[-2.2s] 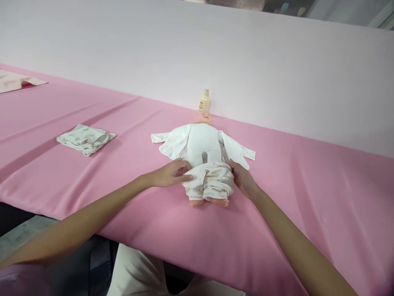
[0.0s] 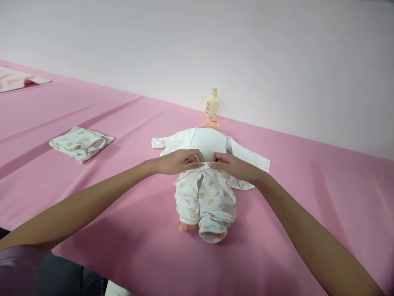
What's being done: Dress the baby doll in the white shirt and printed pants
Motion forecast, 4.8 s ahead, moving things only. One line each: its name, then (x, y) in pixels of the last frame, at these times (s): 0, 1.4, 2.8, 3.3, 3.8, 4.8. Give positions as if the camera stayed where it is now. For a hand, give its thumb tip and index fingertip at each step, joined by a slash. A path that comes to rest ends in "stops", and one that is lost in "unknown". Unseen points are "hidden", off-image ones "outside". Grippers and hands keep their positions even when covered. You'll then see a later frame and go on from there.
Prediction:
printed baby pants: (205, 198) (199, 191) (205, 189) (204, 179) stops
left hand: (203, 164)/(201, 165) (185, 157)/(178, 165) (194, 143)/(197, 152) (196, 131)/(190, 138) (194, 136)/(196, 145) (191, 134)/(192, 144)
right hand: (207, 165)/(217, 169) (225, 162)/(224, 171) (227, 147)/(222, 154) (221, 135)/(223, 144) unknown

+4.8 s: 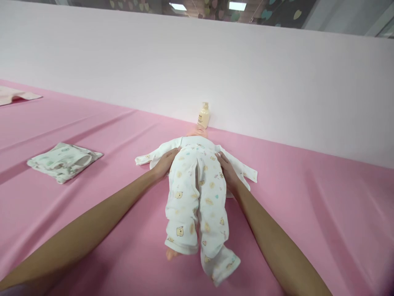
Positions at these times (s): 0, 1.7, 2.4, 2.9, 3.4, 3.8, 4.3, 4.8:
printed baby pants: (197, 197) (195, 187) stops
left hand: (183, 148)/(183, 157) (186, 144)/(192, 146) (184, 144)/(184, 149) (181, 141)/(178, 144) (179, 150)/(175, 154) (181, 156)/(182, 157) unknown

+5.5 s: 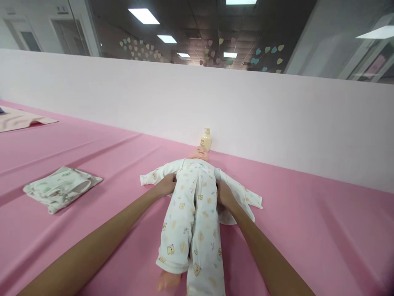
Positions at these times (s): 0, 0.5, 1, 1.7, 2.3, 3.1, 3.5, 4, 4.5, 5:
printed baby pants: (194, 220) (192, 218) (193, 218) (197, 215) (196, 218) (188, 214) stops
left hand: (181, 187)/(177, 185) (184, 186)/(184, 184) (183, 181)/(183, 176) (184, 186)/(186, 181) (187, 191)/(192, 180) (183, 182)/(184, 180) (182, 183)/(185, 179) (179, 163)/(182, 164) (190, 161)/(184, 162) (178, 171)/(181, 167)
right hand: (210, 189)/(207, 188) (208, 187)/(207, 187) (210, 190)/(205, 183) (206, 188)/(202, 180) unknown

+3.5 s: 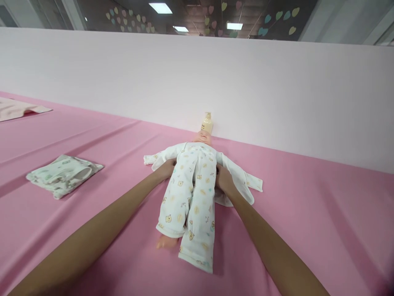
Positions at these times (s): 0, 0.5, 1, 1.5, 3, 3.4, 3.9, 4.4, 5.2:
printed baby pants: (191, 197) (192, 198) (193, 199) (193, 199) (194, 194) (194, 194) (194, 194) (193, 207) (183, 233)
white baby shirt: (174, 152) (174, 152) (174, 152) (174, 152) (223, 174) (229, 185) (229, 194) stops
left hand: (184, 168)/(186, 165) (179, 148)/(182, 149) (191, 146)/(185, 147) (179, 157)/(182, 152) (171, 185)/(175, 184) (163, 199)/(161, 196) (156, 234)/(159, 210) (158, 253)/(143, 257) (126, 291)/(126, 281)
right hand: (210, 171)/(208, 164) (216, 165)/(214, 165) (205, 144)/(208, 150) (219, 161)/(215, 159) (219, 198)/(216, 197) (223, 209)/(220, 207) (224, 257)/(229, 252) (232, 287)/outside (200, 288)/(200, 289)

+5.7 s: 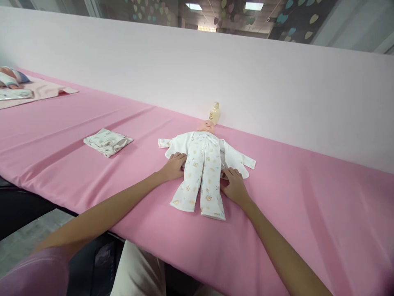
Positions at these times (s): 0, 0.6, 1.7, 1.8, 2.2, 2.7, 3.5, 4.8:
white baby shirt: (229, 156) (229, 156) (182, 149) (181, 149) (194, 141) (199, 150) (200, 146) (217, 155)
left hand: (187, 168)/(189, 164) (190, 170)/(190, 171) (171, 153)/(163, 153) (171, 154)/(164, 155) (193, 147)/(191, 145) (192, 163)/(195, 155) (186, 166)/(186, 162) (216, 154)/(217, 147)
right hand: (220, 180)/(221, 175) (224, 182)/(219, 177) (225, 158)/(223, 159) (217, 150)/(217, 152) (192, 132)/(198, 132) (195, 136)/(197, 134) (206, 141)/(214, 147) (240, 176)/(247, 180)

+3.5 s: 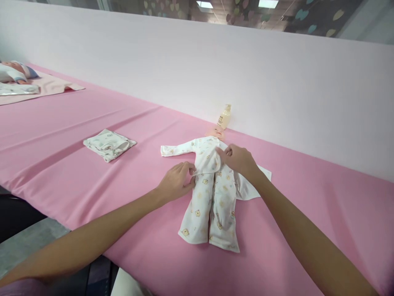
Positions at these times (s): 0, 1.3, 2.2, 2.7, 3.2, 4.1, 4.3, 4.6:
white baby shirt: (210, 155) (230, 166) (215, 160) (217, 162) stops
left hand: (193, 178)/(193, 173) (228, 165)/(228, 156) (212, 154)/(213, 153) (220, 160)/(220, 157) (223, 155)/(221, 159) (224, 158)/(219, 153) (223, 158)/(218, 152) (226, 156)/(216, 151)
right hand: (216, 149)/(225, 156) (254, 191)/(261, 196) (215, 161)/(221, 166) (225, 158)/(234, 163) (225, 157)/(236, 163) (224, 159)/(224, 157) stops

